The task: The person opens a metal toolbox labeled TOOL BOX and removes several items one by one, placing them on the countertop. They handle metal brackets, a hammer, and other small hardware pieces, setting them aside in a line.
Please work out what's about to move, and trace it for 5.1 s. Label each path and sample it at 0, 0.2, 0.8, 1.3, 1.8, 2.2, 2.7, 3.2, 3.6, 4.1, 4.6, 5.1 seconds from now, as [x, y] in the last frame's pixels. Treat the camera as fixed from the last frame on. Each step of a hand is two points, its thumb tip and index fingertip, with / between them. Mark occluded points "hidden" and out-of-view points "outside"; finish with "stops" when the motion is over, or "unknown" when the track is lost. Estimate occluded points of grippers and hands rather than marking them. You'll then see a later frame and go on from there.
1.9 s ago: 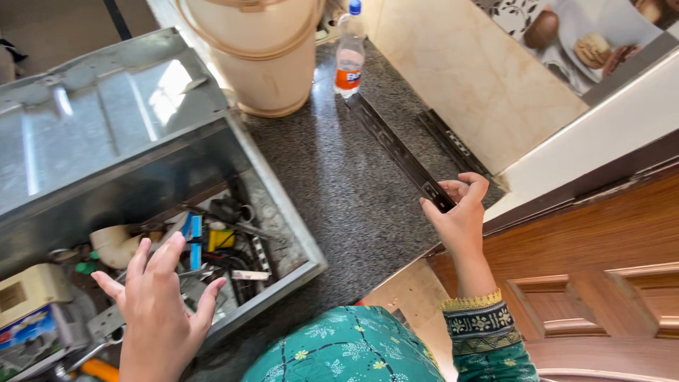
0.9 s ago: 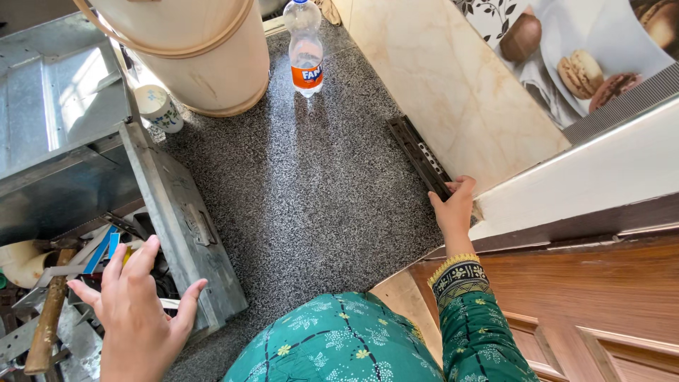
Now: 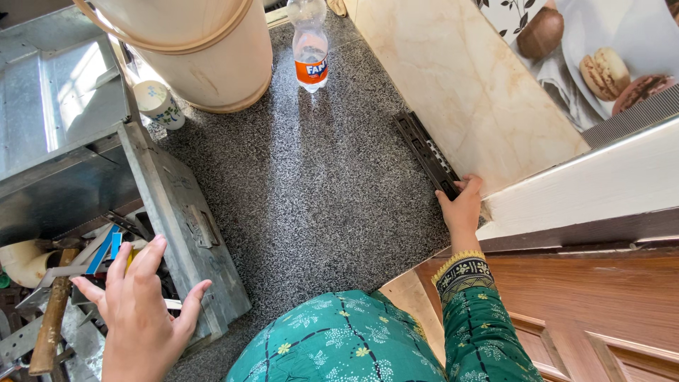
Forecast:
thin metal slide rail: [157, 240] [157, 240] [157, 240] [157, 240] [157, 240] [157, 240] [157, 240] [156, 241] [112, 245] [61, 291] [108, 310] [111, 324]
left hand: [207, 289]/[158, 242] [207, 289]/[159, 244] [187, 297]/[136, 254] [82, 354]/outside outside outside outside outside outside outside outside outside
right hand: [438, 192]/[466, 176] [437, 192]/[467, 176] [400, 194]/[426, 169] [257, 223]/[261, 197] [60, 284]/[36, 247] [126, 261]/[123, 229] [205, 260]/[207, 229] [187, 259]/[182, 223] [144, 256]/[113, 215] [137, 308]/[119, 288] [195, 319]/[186, 312] [187, 298]/[162, 304]

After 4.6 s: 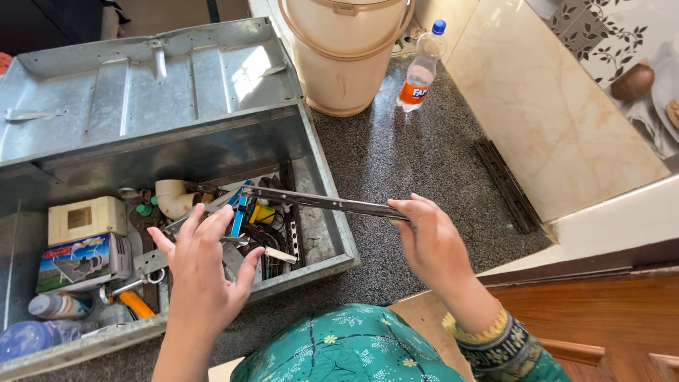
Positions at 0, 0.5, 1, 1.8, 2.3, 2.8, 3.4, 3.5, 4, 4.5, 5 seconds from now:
thin metal slide rail: [327, 203] [308, 221] [329, 205] [370, 184] [513, 177] [521, 182] [508, 183] [508, 184] [504, 184] [508, 180] [517, 176]
left hand: [260, 253]/[228, 215] [234, 269]/[197, 235] [252, 267]/[219, 228] [304, 259]/[289, 217] [388, 252]/[381, 208] [411, 239]/[401, 194] [400, 242]/[389, 198] [400, 242]/[387, 198] [398, 244]/[381, 201] [397, 247]/[382, 204] [346, 257]/[330, 219]
right hand: [396, 219]/[405, 206] [375, 211]/[370, 206] [386, 228]/[399, 191] [417, 232]/[447, 210] [546, 222]/[595, 215] [551, 213]/[582, 204] [535, 211]/[565, 200] [534, 213]/[566, 200] [532, 215]/[559, 202] [528, 213]/[556, 200] [477, 198]/[500, 181]

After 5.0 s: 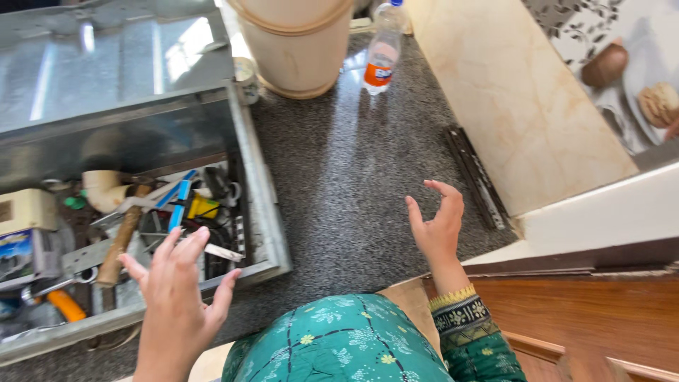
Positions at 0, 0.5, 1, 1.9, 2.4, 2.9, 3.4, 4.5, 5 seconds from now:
black drawer slide with silver bearing cage: [238, 212] [238, 212] [238, 212] [238, 212] [239, 201] [239, 203] [223, 187] [248, 205] [387, 191]
left hand: [235, 276]/[204, 237] [123, 289]/[73, 247] [41, 292]/outside [53, 295]/[31, 249] [49, 296]/[28, 253] [51, 300]/[29, 256] [44, 300]/[21, 255] [15, 281]/outside [163, 263]/[154, 226]
right hand: [409, 200]/[431, 183] [304, 220]/[318, 203] [179, 204]/[174, 167] [247, 221]/[264, 185] [252, 221]/[273, 183] [251, 216]/[271, 172] [241, 192]/[252, 163] [288, 227]/[307, 175] [384, 244]/[432, 184]

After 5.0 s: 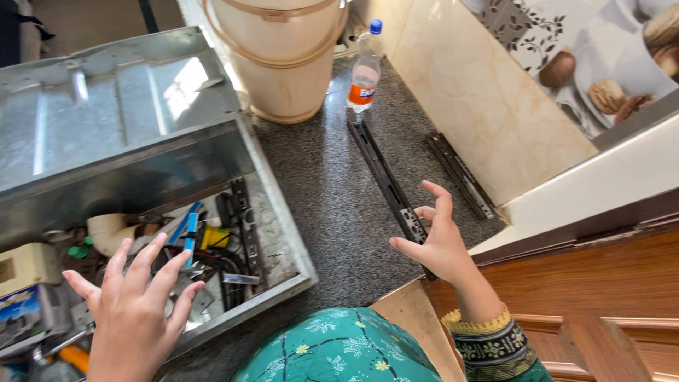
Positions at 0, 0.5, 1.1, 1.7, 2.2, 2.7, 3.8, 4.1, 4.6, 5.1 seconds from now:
black drawer slide with silver bearing cage: [393, 193] [453, 180] [468, 164] [458, 167] [457, 166] [457, 166] stops
left hand: [196, 288]/[184, 254] [272, 263]/[263, 233] [287, 248]/[276, 224] [288, 242]/[279, 215] [297, 235]/[291, 205] [297, 235]/[292, 205] [237, 284]/[224, 253] [174, 314]/[157, 286] [122, 339]/[110, 309] [126, 333]/[106, 264]
right hand: [393, 242]/[428, 183] [459, 208]/[490, 171] [477, 186]/[500, 166] [467, 188]/[486, 171] [466, 188]/[486, 171] [466, 186]/[488, 169] [373, 218]/[392, 184] [328, 236]/[345, 202] [265, 234]/[282, 199] [262, 238]/[270, 187]

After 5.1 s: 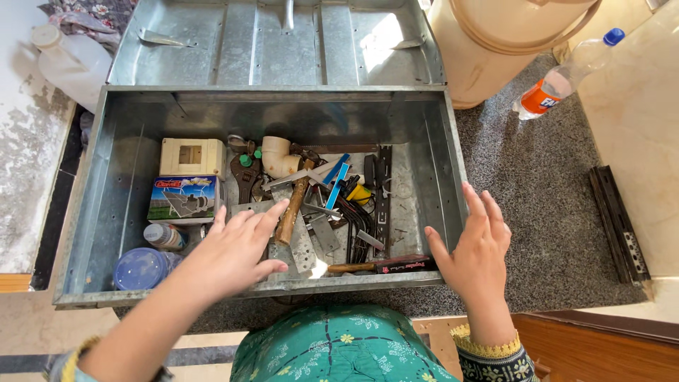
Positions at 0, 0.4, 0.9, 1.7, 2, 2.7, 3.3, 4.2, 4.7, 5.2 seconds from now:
wooden-handled hammer: [295, 199] [295, 199] [295, 189] [298, 179] [292, 169] [314, 185] [388, 229] [596, 257] [598, 221] [580, 158]
left hand: [286, 269]/[283, 199] [300, 251]/[291, 198] [295, 212]/[280, 173] [290, 200]/[286, 158] [277, 201]/[279, 156] [295, 243]/[269, 183] [356, 280]/[348, 207] [542, 298]/[538, 229] [575, 221]/[552, 184] [530, 218]/[520, 172]
right hand: [431, 231]/[470, 187] [425, 227]/[468, 187] [425, 227]/[463, 185] [424, 227]/[462, 186] [424, 229]/[464, 188] [424, 234]/[464, 196] [444, 264]/[477, 255] [587, 263]/[611, 264] [602, 226]/[609, 214] [586, 165]/[578, 158]

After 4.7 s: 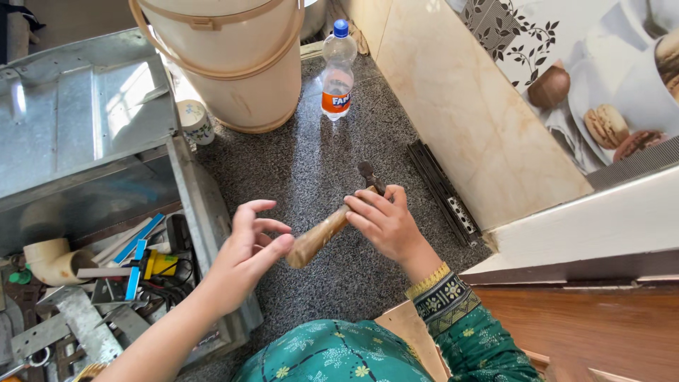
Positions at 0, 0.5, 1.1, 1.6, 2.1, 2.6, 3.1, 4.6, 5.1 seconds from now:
wooden-handled hammer: [333, 224] [353, 152] [364, 134] [368, 132] [370, 135] [374, 130] stops
left hand: [288, 240]/[274, 204] [263, 247]/[237, 205] [240, 241]/[206, 200] [230, 241]/[196, 203] [227, 243]/[189, 204] [159, 288]/[99, 255] [34, 378]/outside [29, 358]/[20, 293] [25, 352]/[11, 288]
right hand: [354, 222]/[347, 212] [369, 152]/[357, 149] [375, 134]/[368, 133] [377, 133]/[374, 133] [378, 132]/[375, 132] [329, 195]/[334, 172] [248, 254]/[249, 232] [146, 292]/[100, 267] [151, 291]/[108, 266]

